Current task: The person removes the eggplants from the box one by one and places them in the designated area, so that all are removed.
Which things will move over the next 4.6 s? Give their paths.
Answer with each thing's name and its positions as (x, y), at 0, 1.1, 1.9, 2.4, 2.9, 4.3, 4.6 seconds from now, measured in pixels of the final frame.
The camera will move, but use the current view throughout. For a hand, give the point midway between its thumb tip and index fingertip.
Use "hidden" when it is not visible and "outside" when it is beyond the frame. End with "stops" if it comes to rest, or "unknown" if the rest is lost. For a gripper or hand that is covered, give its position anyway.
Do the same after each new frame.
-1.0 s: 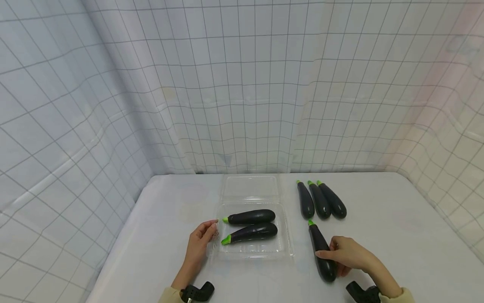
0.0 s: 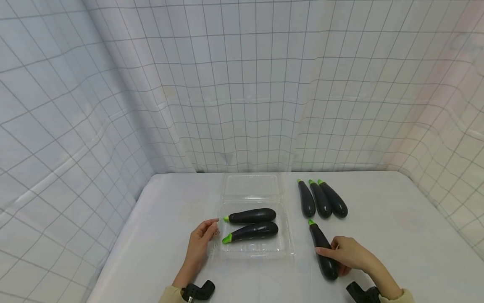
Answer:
right hand: (316, 251) (317, 244) (312, 220) (293, 208) (266, 206) (249, 227) (251, 229)

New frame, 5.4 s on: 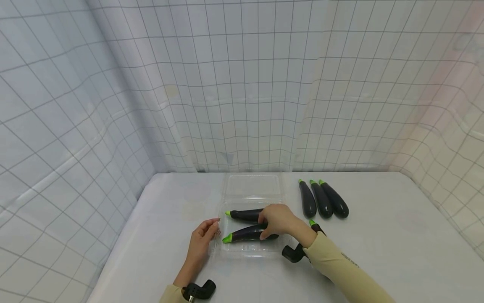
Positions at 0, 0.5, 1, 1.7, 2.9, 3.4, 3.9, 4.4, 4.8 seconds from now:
dark eggplant with green stem: (252, 233) (252, 234) (251, 235) (252, 232) (253, 220) (259, 212) (266, 207) (276, 204) (287, 201)
right hand: (253, 231) (251, 233) (251, 234) (250, 233) (248, 222) (253, 214) (260, 212) (271, 211) (283, 208)

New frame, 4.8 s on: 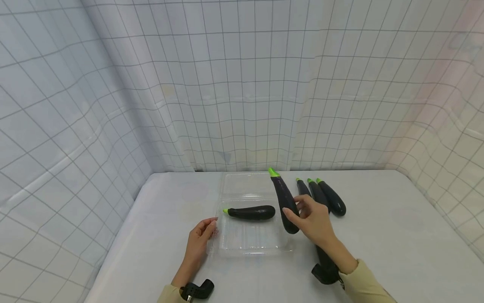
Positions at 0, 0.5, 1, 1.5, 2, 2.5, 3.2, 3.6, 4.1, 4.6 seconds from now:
dark eggplant with green stem: (285, 200) (305, 202) (321, 211) (335, 224) (338, 236) (340, 242) stops
right hand: (281, 208) (301, 209) (316, 217) (329, 227) (332, 239) stops

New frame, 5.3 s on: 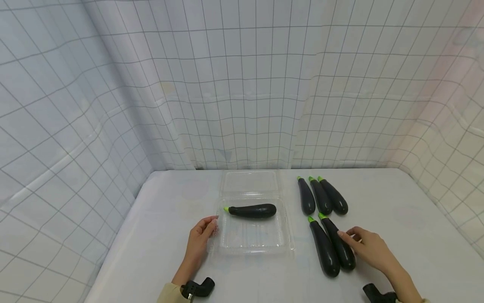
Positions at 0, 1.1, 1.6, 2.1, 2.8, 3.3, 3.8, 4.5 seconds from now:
right hand: (334, 233) (304, 209) (272, 199) (254, 204) (248, 214) (248, 216) stops

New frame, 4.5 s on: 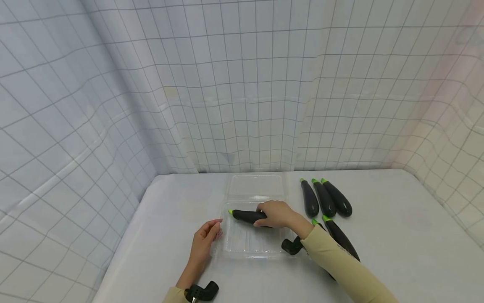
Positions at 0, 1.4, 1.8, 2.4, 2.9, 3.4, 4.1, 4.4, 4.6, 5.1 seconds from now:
dark eggplant with green stem: (254, 217) (252, 211) (253, 211) (259, 205) (272, 201) (294, 203) (329, 206) (343, 214) (350, 222) (357, 234)
right hand: (248, 220) (247, 216) (248, 216) (254, 210) (266, 207) (288, 208) (321, 211) (333, 217) (341, 224) (348, 235)

